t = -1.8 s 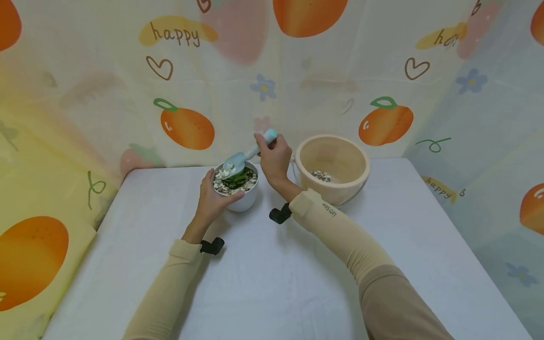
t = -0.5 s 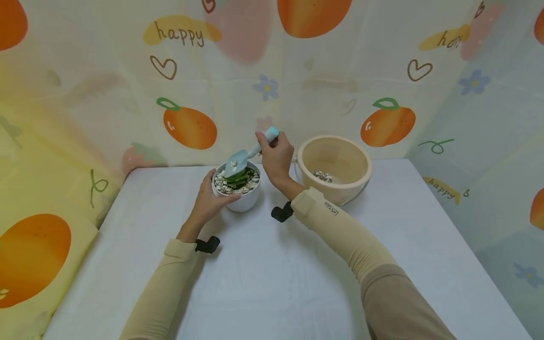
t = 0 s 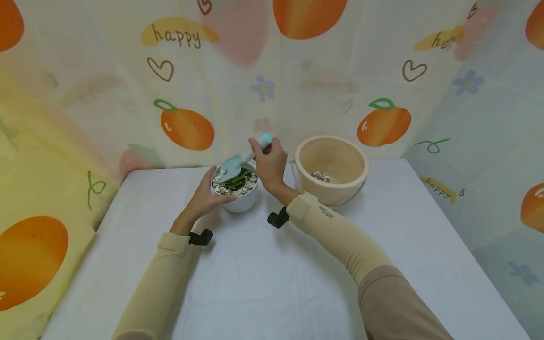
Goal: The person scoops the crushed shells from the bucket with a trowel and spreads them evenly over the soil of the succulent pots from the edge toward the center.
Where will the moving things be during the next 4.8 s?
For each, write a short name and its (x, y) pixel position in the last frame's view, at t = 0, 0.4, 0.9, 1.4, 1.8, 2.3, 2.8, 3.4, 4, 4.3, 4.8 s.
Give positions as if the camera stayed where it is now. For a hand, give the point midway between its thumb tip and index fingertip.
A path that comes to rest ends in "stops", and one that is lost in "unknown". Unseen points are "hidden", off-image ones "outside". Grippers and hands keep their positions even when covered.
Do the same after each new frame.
light blue trowel: (246, 159) (245, 159) (247, 158) (249, 157) (245, 160) (244, 159) (243, 160) (254, 156) (269, 149) (280, 141) (298, 139)
right hand: (250, 144) (249, 144) (252, 141) (253, 141) (247, 144) (247, 144) (248, 144) (262, 138) (282, 128) (294, 121) (313, 118)

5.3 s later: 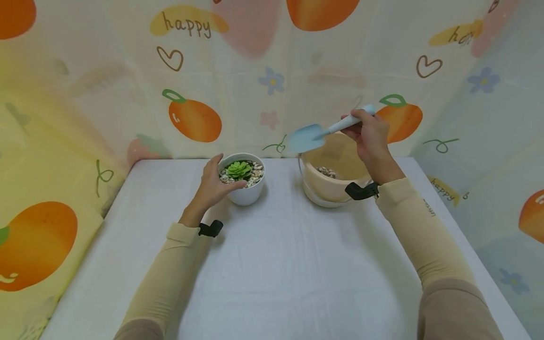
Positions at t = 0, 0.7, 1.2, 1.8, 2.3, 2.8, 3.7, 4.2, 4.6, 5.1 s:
light blue trowel: (327, 131) (349, 131) (356, 133) (353, 142) (347, 150) (344, 155) (343, 161) (339, 160) stops
left hand: (230, 167) (246, 152) (271, 150) (291, 157) (301, 161) (306, 160) stops
right hand: (346, 112) (369, 112) (373, 114) (361, 124) (344, 134) (335, 146) (334, 153) (331, 149) (328, 149) (331, 144)

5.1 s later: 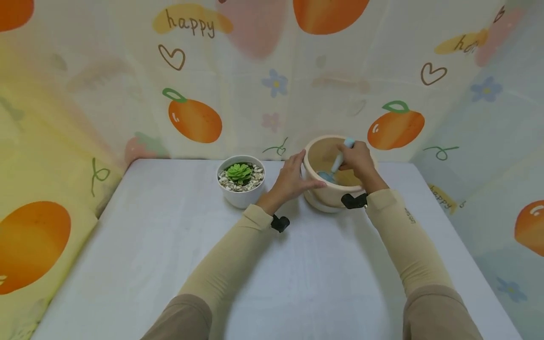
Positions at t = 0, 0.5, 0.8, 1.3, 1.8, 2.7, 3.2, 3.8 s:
light blue trowel: (337, 164) (335, 167) (340, 165) (340, 161) (344, 156) (363, 154) (366, 157) (367, 157)
right hand: (333, 148) (330, 153) (340, 147) (349, 142) (359, 135) (383, 136) stops

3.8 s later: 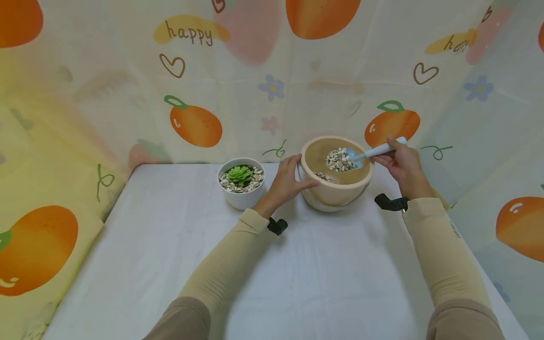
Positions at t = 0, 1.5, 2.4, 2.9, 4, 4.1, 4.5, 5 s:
light blue trowel: (363, 156) (355, 152) (342, 149) (330, 150) (303, 151) (301, 151) (292, 152) (278, 153)
left hand: (304, 167) (289, 169) (273, 167) (262, 167) (236, 169) (235, 169) (229, 170) (226, 172)
right hand: (382, 137) (376, 132) (362, 130) (350, 131) (322, 133) (320, 134) (311, 135) (295, 136)

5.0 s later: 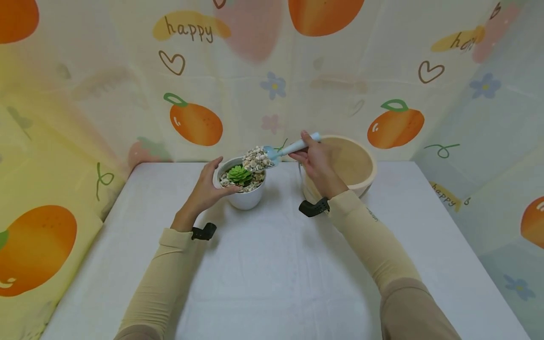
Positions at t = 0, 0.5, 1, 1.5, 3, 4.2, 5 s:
light blue trowel: (280, 153) (266, 156) (262, 158) stops
right hand: (297, 135) (283, 137) (278, 140) (272, 141) (275, 144) (267, 145) (267, 144)

